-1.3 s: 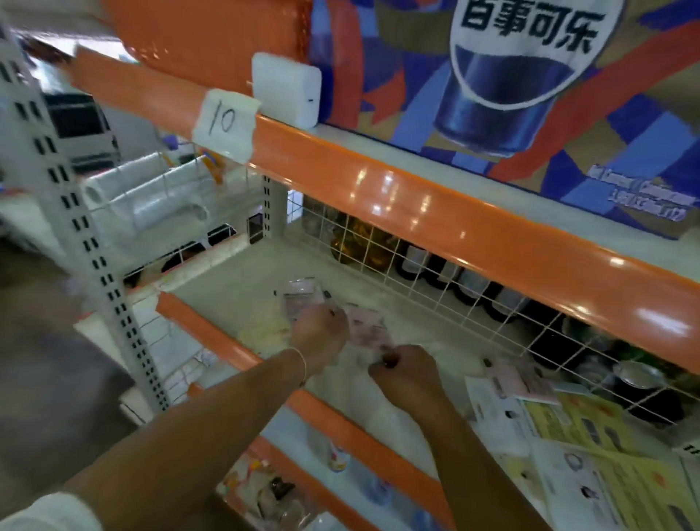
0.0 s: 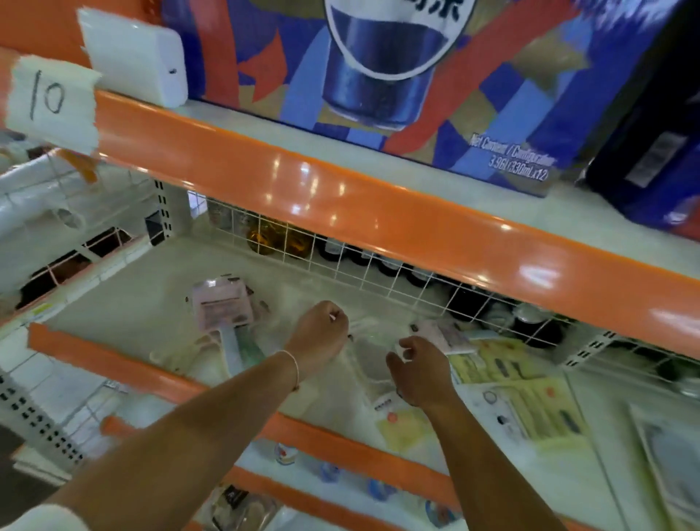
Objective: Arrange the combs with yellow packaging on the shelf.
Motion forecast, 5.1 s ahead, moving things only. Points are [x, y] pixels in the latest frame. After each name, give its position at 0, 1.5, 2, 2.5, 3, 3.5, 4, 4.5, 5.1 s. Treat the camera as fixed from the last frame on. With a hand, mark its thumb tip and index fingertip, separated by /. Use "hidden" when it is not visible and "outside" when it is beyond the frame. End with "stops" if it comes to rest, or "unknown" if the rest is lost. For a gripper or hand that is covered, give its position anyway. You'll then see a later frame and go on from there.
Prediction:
hand mirror in yellow packet: [383, 386] [353, 331] [321, 334] [236, 314] [223, 321] [213, 322] [213, 322] [221, 321] [254, 318]
left hand: [342, 315]/[348, 322] [325, 304]/[331, 313] [277, 310]/[280, 324] [173, 297]/[184, 285] [193, 308]/[185, 296] [327, 309]/[327, 291] [353, 318]/[352, 298] [195, 324]/[175, 315] [238, 294]/[236, 306]
right hand: [388, 353]/[400, 343] [384, 338]/[387, 331] [338, 335]/[334, 318] [249, 315]/[250, 301] [254, 313]/[254, 314] [373, 337]/[370, 348] [396, 343]/[399, 358] [253, 326]/[268, 320] [285, 337]/[292, 311]

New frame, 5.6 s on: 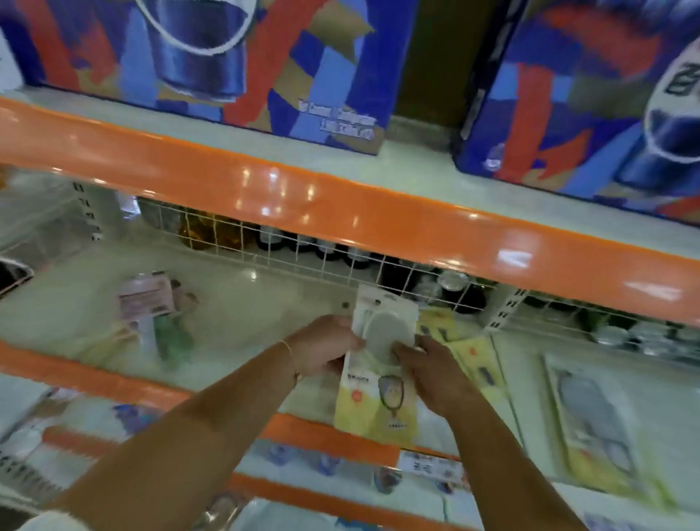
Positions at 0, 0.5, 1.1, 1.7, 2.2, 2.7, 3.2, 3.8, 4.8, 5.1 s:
hand mirror in yellow packet: [378, 365] [585, 428] [596, 426] [600, 426] [600, 426] [600, 426] [600, 426] [600, 426] hidden hidden
hand mirror in yellow packet: [472, 367] [472, 367] [472, 367] [448, 372] [444, 377] [468, 330] [503, 367] [592, 415] [591, 409] [591, 409]
left hand: [365, 346]/[372, 345] [541, 403]/[546, 408] [534, 393]/[524, 385] [413, 356]/[406, 354] [404, 358]/[396, 358] [436, 315]/[402, 304] [479, 353]/[483, 353] [535, 376]/[534, 378] unknown
right hand: [392, 348]/[392, 339] [581, 394]/[584, 390] [608, 391]/[610, 381] [452, 380]/[485, 352] [482, 381]/[481, 387] [503, 344]/[498, 360] [531, 383]/[528, 374] [638, 425]/[660, 412] unknown

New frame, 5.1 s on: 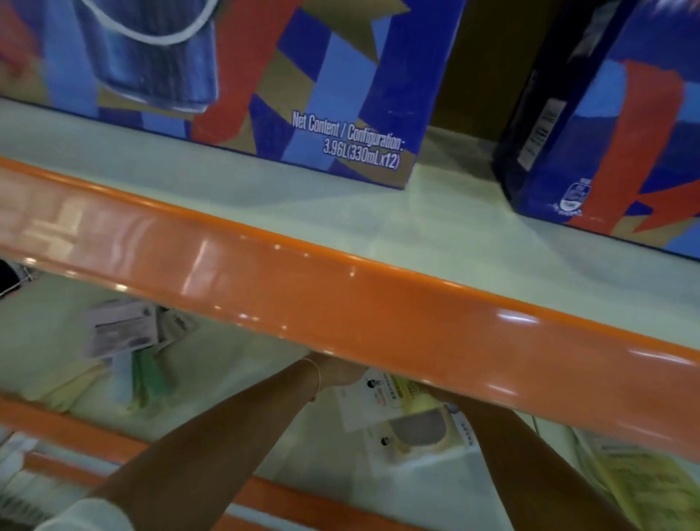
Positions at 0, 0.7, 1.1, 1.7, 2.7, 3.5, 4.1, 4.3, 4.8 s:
blue comb in pink card packaging: hidden [396, 353] [382, 361] [235, 330] [125, 318] [136, 321] stops
hand mirror in yellow packet: [394, 394] [394, 394] [394, 394] [394, 394] [394, 394] [416, 375] [417, 398] [437, 413] [516, 443]

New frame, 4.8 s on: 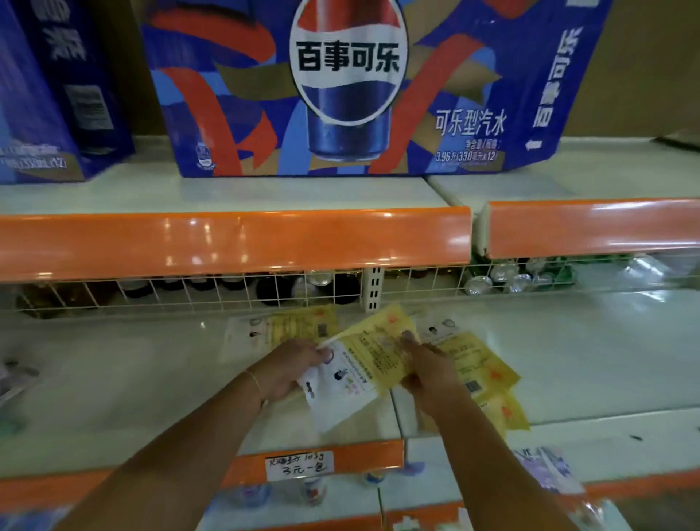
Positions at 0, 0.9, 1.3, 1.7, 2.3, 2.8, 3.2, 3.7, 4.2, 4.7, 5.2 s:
hand mirror in yellow packet: [359, 365] [430, 359] [440, 362] [440, 362] [440, 362] [440, 362] [440, 362] hidden hidden hidden hidden
hand mirror in yellow packet: [251, 389] [251, 389] [288, 369] [284, 370] [295, 374] [324, 375] [349, 387] [440, 368] [441, 364] [450, 365] [450, 365]
hand mirror in yellow packet: [281, 332] [281, 332] [281, 332] [281, 332] [281, 332] [281, 332] [281, 332] [281, 332] [281, 332] [281, 332] [251, 333]
left hand: [329, 352]/[328, 361] [329, 349]/[334, 345] [264, 390]/[251, 375] [288, 391]/[263, 361] [269, 396]/[273, 359] [273, 393]/[301, 354] [311, 363]/[319, 325] [414, 371]/[409, 353] [386, 354]/[388, 337] [260, 365]/[254, 340] [220, 381]/[208, 359]
right hand: [396, 343]/[401, 348] [438, 347]/[445, 325] [321, 355]/[337, 338] [298, 373]/[330, 348] [337, 351]/[343, 339] [373, 341]/[326, 352] [366, 397]/[353, 384] [460, 370]/[457, 377] [467, 371]/[478, 364] [345, 363]/[351, 347] [255, 373]/[272, 358]

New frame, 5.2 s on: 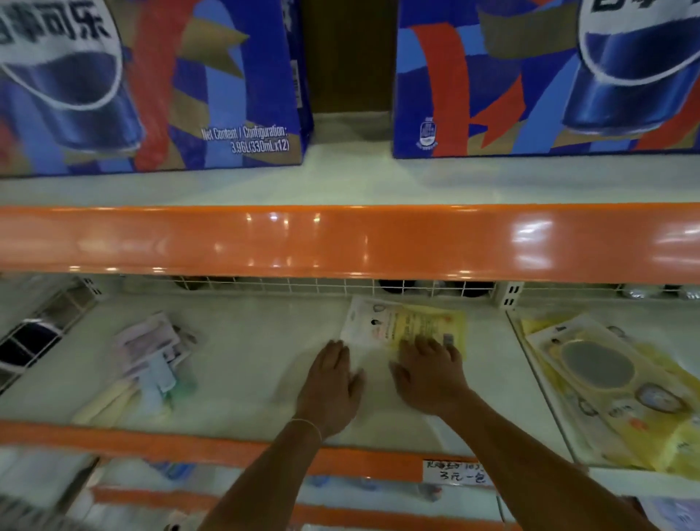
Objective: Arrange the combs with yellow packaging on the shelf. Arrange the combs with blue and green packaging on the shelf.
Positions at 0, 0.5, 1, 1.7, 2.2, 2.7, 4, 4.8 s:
blue comb in pink card packaging: [148, 343] [148, 343] [148, 343] [148, 343] [148, 343] [148, 343] [148, 343] [176, 336]
hand mirror in yellow packet: [405, 326] [374, 348] [387, 371] [488, 357] [579, 354] [619, 371] hidden hidden
left hand: [361, 368]/[343, 344] [359, 364]/[330, 342] [358, 357]/[347, 357] [467, 337]/[466, 337] [565, 327]/[544, 322] [567, 349]/[553, 344] [88, 377]/[98, 352] [153, 367]/[151, 357]
right hand: [396, 365]/[406, 350] [383, 363]/[410, 334] [391, 364]/[391, 360] [531, 368]/[524, 394] [594, 378]/[594, 370] [649, 388]/[666, 371] [173, 379]/[174, 361] [153, 367]/[174, 362]

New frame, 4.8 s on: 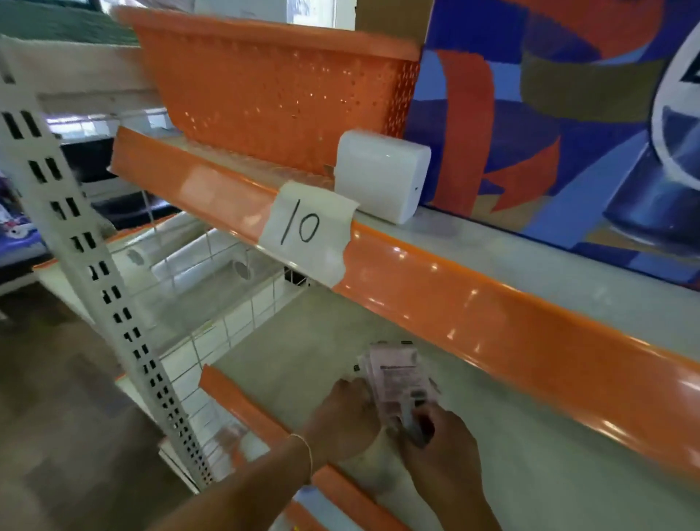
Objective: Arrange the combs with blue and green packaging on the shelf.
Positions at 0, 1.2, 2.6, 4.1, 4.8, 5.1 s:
blue comb in pink card packaging: [378, 395] [378, 395] [375, 373] [302, 352] stops
blue comb in pink card packaging: [397, 378] [312, 345] [312, 356] hidden hidden hidden
left hand: [372, 405]/[363, 386] [294, 346]/[296, 327] [283, 349]/[287, 336] [289, 346]/[290, 347] [289, 342]/[288, 346] [289, 340]/[284, 348]
right hand: [388, 419]/[406, 420] [285, 380]/[272, 393] [354, 388]/[396, 366] [303, 376]/[314, 368] [311, 372]/[312, 370] [314, 373]/[314, 369]

